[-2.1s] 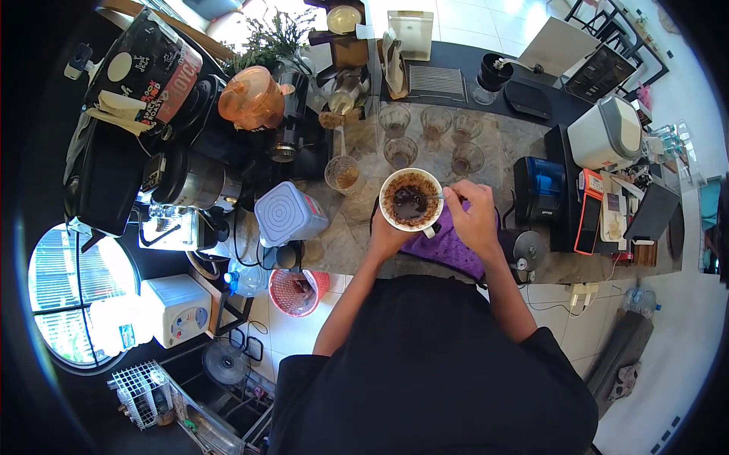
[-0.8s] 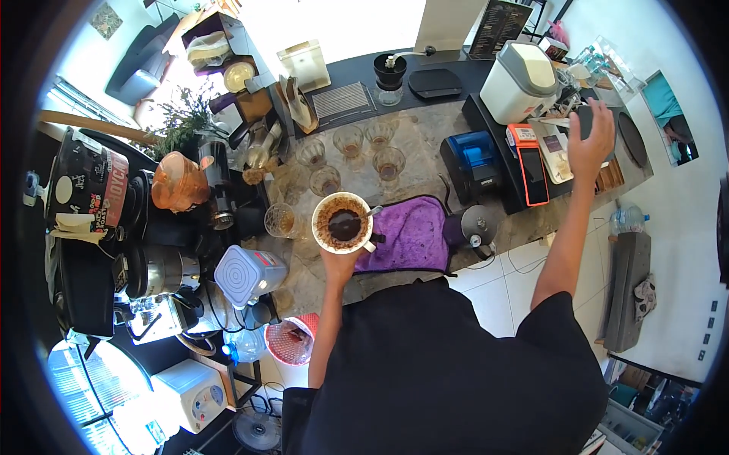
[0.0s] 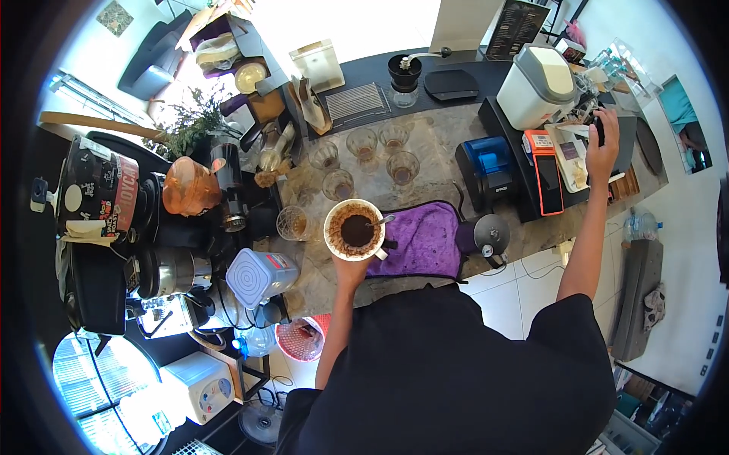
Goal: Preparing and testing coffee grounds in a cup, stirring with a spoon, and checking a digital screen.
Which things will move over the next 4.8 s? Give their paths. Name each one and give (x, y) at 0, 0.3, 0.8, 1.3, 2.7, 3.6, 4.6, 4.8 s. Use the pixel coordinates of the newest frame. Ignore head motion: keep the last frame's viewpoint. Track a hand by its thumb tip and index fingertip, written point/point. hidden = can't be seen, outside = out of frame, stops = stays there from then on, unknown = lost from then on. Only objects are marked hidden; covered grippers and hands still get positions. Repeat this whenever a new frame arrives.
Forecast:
white cup with coffee grounds: (354, 230) (354, 231) (353, 230) (357, 226) (372, 221) (378, 223) (369, 227) (370, 226)
metal spoon: (382, 222) (381, 222) (380, 221) (384, 220) (388, 227) (393, 225) (393, 210) (395, 209)
left hand: (377, 249)/(358, 230) (376, 249)/(356, 229) (375, 249)/(354, 229) (376, 245)/(360, 226) (383, 247)/(372, 223) (391, 248)/(379, 224) stops
right hand: (593, 124)/(596, 110) (593, 125)/(597, 108) (604, 168)/(618, 166) (603, 166)/(615, 159) (392, 227)/(401, 226) (396, 226)/(404, 221) (593, 159)/(604, 161) (596, 158)/(601, 156)

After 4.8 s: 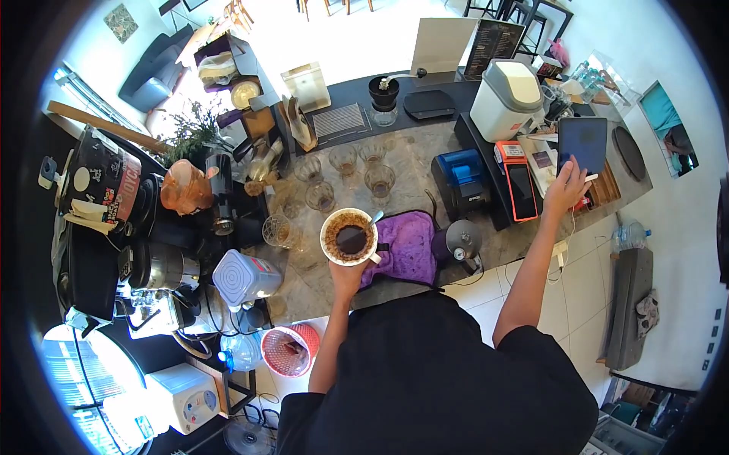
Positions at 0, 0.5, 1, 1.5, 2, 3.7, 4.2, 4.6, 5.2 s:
metal spoon: (372, 221) (371, 223) (373, 223) (366, 230) stops
right hand: (565, 161)/(572, 160) (413, 227)/(413, 207) (375, 230)/(380, 208) (371, 231)/(376, 225) (371, 229)/(377, 225) stops

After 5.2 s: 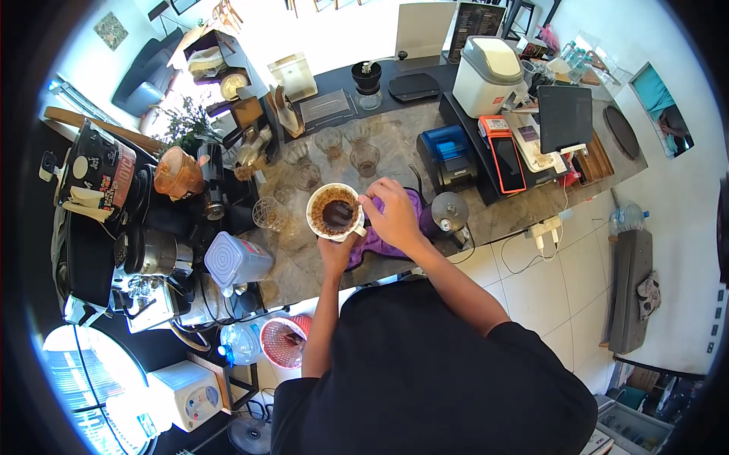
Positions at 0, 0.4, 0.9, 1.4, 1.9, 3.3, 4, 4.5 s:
right hand: (361, 201)/(369, 201) (421, 169)/(428, 157) (539, 145)/(559, 139) (527, 132)/(552, 124) (531, 134)/(561, 126) (524, 137)/(557, 129) (530, 136)/(562, 130) (537, 135)/(568, 130)

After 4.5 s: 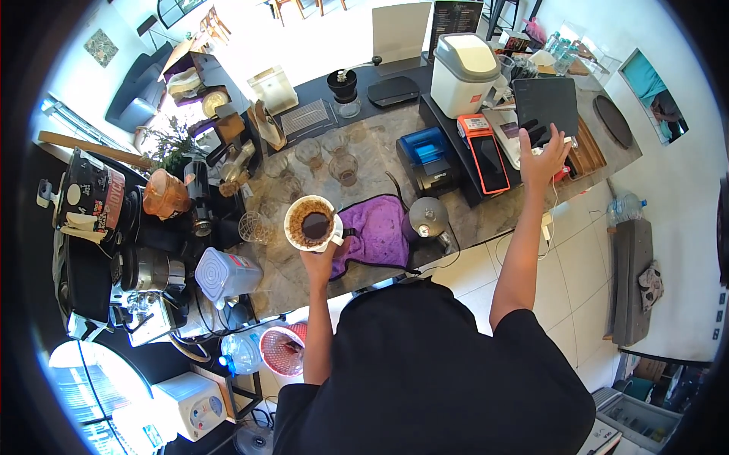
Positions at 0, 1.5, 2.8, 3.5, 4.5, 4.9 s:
right hand: (519, 131)/(552, 123) (540, 140)/(567, 139) (535, 137)/(559, 135) (386, 196)/(389, 170) (333, 212)/(338, 208) (333, 211)/(337, 205)

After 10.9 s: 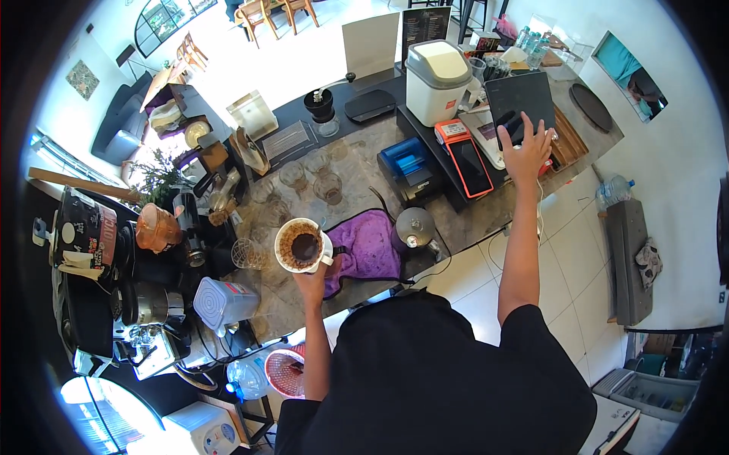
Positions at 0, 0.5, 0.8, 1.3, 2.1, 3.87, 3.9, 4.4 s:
right hand: (499, 129)/(524, 113) (499, 128)/(524, 116) (497, 131)/(519, 121) (498, 137)/(520, 128) (495, 147)/(515, 138) (503, 151)/(518, 140) (505, 150)/(520, 139) (539, 137)/(553, 127)

